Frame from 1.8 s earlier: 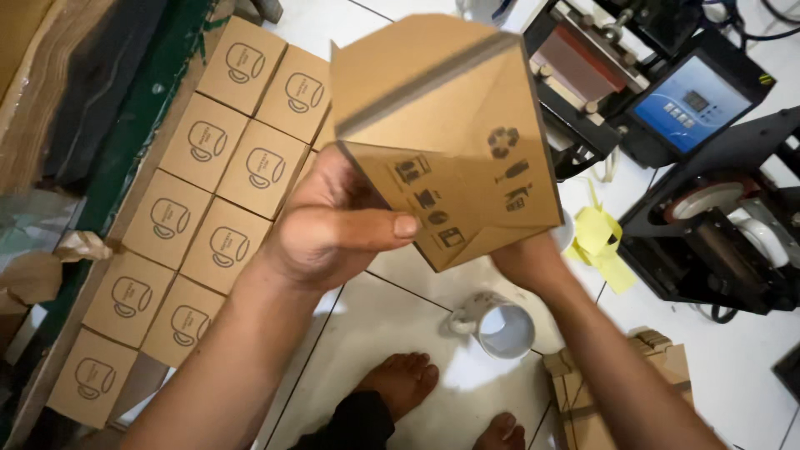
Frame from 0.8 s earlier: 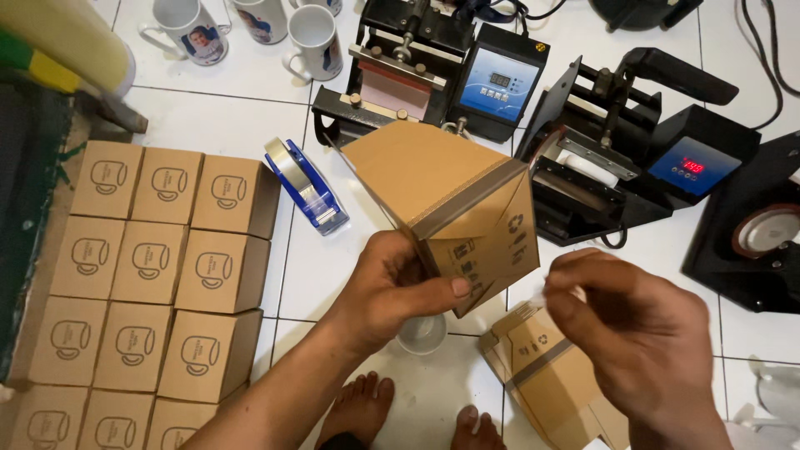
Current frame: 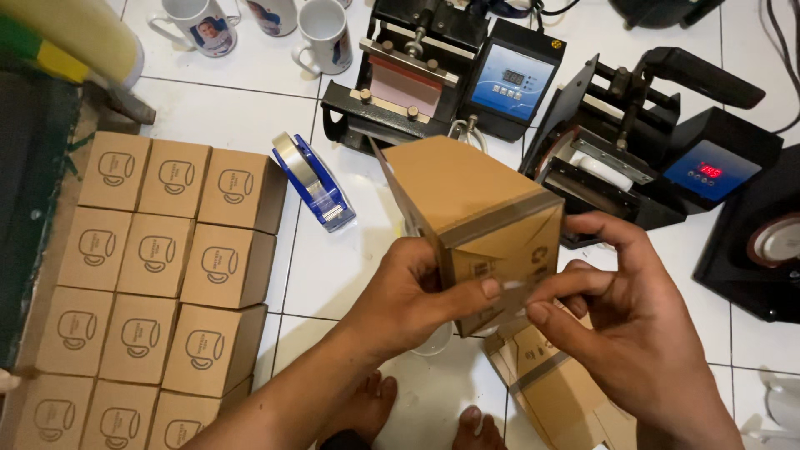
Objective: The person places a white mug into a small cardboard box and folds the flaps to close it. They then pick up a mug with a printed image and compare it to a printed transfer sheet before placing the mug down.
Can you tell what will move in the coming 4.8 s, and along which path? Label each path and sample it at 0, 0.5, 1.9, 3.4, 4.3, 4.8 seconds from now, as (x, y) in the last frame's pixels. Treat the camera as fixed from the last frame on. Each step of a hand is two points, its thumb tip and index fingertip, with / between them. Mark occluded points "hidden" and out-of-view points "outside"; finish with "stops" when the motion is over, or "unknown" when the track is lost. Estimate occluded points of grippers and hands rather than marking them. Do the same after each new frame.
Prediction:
small cardboard mug box: (478, 228) (474, 235) (471, 232) (287, 322) (336, 284) (356, 302)
white ceramic mug: (432, 341) hidden hidden hidden hidden (380, 276)
left hand: (497, 292)/(515, 267) (518, 305)/(526, 275) (432, 365)/(446, 299) (250, 368)/(225, 267) (337, 341)/(293, 277) (375, 353)/(342, 279)
right hand: (535, 314)/(569, 232) (527, 309)/(557, 233) (598, 291)/(471, 266) (382, 339)/(384, 342) unknown

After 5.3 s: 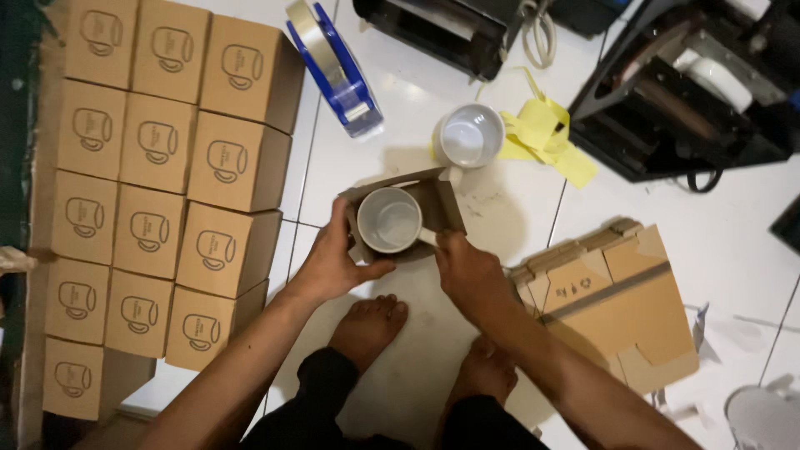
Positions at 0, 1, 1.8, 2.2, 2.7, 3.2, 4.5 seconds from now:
white ceramic mug: (389, 220) (412, 222) hidden hidden hidden hidden hidden
left hand: (394, 276)/(367, 204) (413, 317)/(402, 305) (403, 270)/(410, 216) (406, 265)/(418, 221) (412, 263)/(421, 222) (414, 263)/(425, 223) (402, 266)/(422, 230)
right hand: (440, 258)/(448, 257) (443, 242)/(454, 232) (449, 273)/(460, 219) (430, 260)/(426, 231) (442, 251)/(433, 235) (446, 260)/(434, 244) (446, 257)/(441, 235)

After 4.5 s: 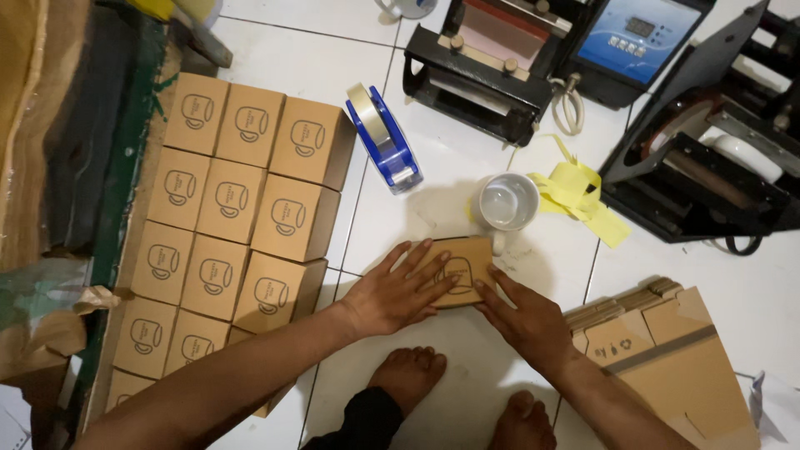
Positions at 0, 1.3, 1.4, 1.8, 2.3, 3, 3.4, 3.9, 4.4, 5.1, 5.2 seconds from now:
small cardboard mug box: (454, 271) (457, 296) (450, 300) (444, 304) (439, 308) (437, 304) (435, 308) (432, 307) (430, 307) (423, 299) (413, 298)
left hand: (439, 318)/(459, 284) (453, 374)/(459, 311) (440, 372)/(451, 315) (451, 281)/(450, 267) (436, 281)/(428, 280) (440, 273)/(436, 263) (437, 273)/(444, 266) (437, 274)/(443, 274) (443, 274)/(448, 265) (405, 370)/(435, 306) (434, 369)/(431, 307)
right hand: (482, 310)/(478, 290) (461, 342)/(480, 320) (464, 339)/(479, 320) (463, 327)/(471, 317) (461, 322)/(471, 314) (466, 335)/(471, 320) (462, 330)/(468, 323) (466, 330)/(470, 317) (466, 321)/(472, 320) (419, 379)/(418, 355) (403, 410)/(396, 384)

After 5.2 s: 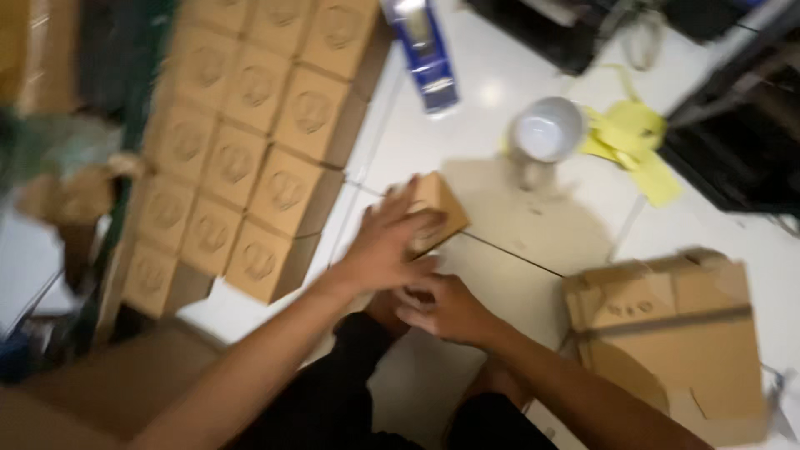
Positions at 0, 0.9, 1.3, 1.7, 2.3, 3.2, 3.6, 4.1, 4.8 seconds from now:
small cardboard mug box: (432, 212) (293, 307) (315, 203) (328, 176) (328, 176) hidden hidden hidden hidden
small cardboard mug box: (669, 350) (669, 350) (669, 350) (669, 350) (669, 350) (669, 350) (594, 364) (644, 395) (569, 314)
left hand: (438, 287)/(449, 227) (296, 368)/(282, 317) (322, 242)/(304, 218) (319, 209)/(272, 182) (230, 201)/(234, 201) (418, 188)/(426, 177) (434, 307)/(446, 288) (487, 365)/(508, 314) (538, 296)/(557, 268)
right hand: (400, 319)/(398, 295) (421, 330)/(409, 320) (473, 365)/(463, 346) (495, 373)/(489, 356) (441, 351)/(442, 330) (551, 300)/(546, 294) (594, 384)/(696, 370) outside/(730, 422) (651, 381)/(639, 398)

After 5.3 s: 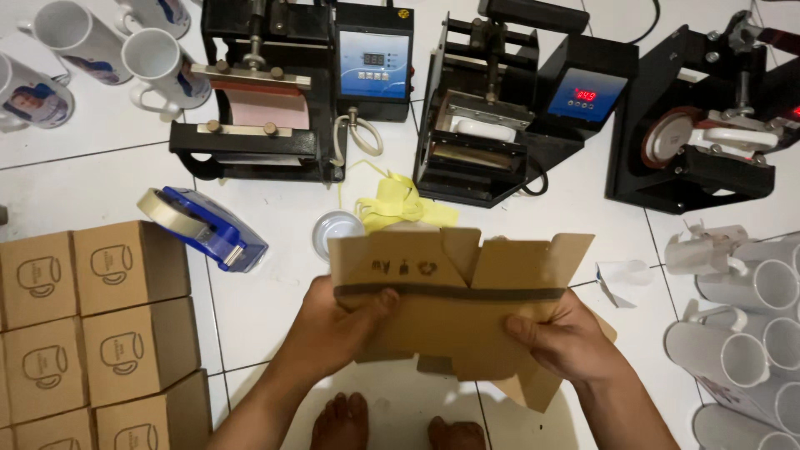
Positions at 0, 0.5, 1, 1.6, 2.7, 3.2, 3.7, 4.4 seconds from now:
small cardboard mug box: (456, 306) (735, 333) (562, 375) (659, 382) (619, 314) hidden (605, 306) (535, 348)
left hand: (393, 301)/(397, 287) (450, 381)/(440, 256) (451, 449)/(470, 277) (468, 377)/(483, 279) (448, 283)/(448, 234) (433, 257)/(413, 223) (470, 327)/(453, 282) (449, 338)/(447, 299)
right hand: (513, 335)/(502, 326) (613, 321)/(442, 290) (493, 378)/(467, 291) (516, 356)/(490, 337) (502, 297)/(524, 223) (517, 348)/(543, 207) (501, 309)/(539, 231) (500, 318)/(509, 232)

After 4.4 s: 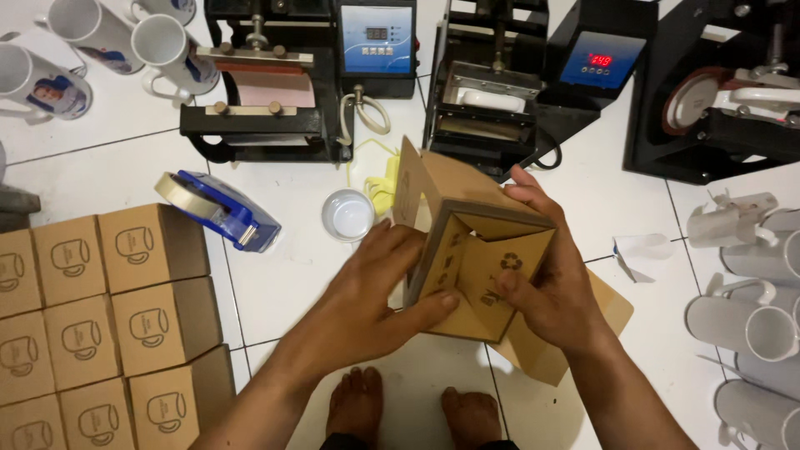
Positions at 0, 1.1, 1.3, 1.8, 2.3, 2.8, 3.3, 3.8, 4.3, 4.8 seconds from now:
small cardboard mug box: (472, 250) (445, 269) (438, 273) (394, 327) (297, 362) (194, 391) (147, 412) (110, 408) (142, 309) (264, 219)
piece of clear tape: hidden hidden hidden hidden hidden hidden hidden (257, 241) (309, 260) (372, 302)
left hand: (450, 303)/(449, 267) (429, 305)/(436, 276) (420, 304)/(428, 278) (383, 374)/(413, 336) (266, 438)/(308, 375) outside/(195, 387) outside/(138, 408) outside/(94, 412) (148, 365)/(149, 314) (302, 300)/(317, 257)
right hand: (501, 283)/(512, 198) (459, 299)/(464, 230) (454, 300)/(458, 231) (420, 321)/(415, 269) (367, 285)/(367, 283) (235, 235)/(249, 234) (254, 246)/(261, 246) (267, 258)/(264, 257) (331, 266)/(326, 261) (390, 306)/(400, 181)

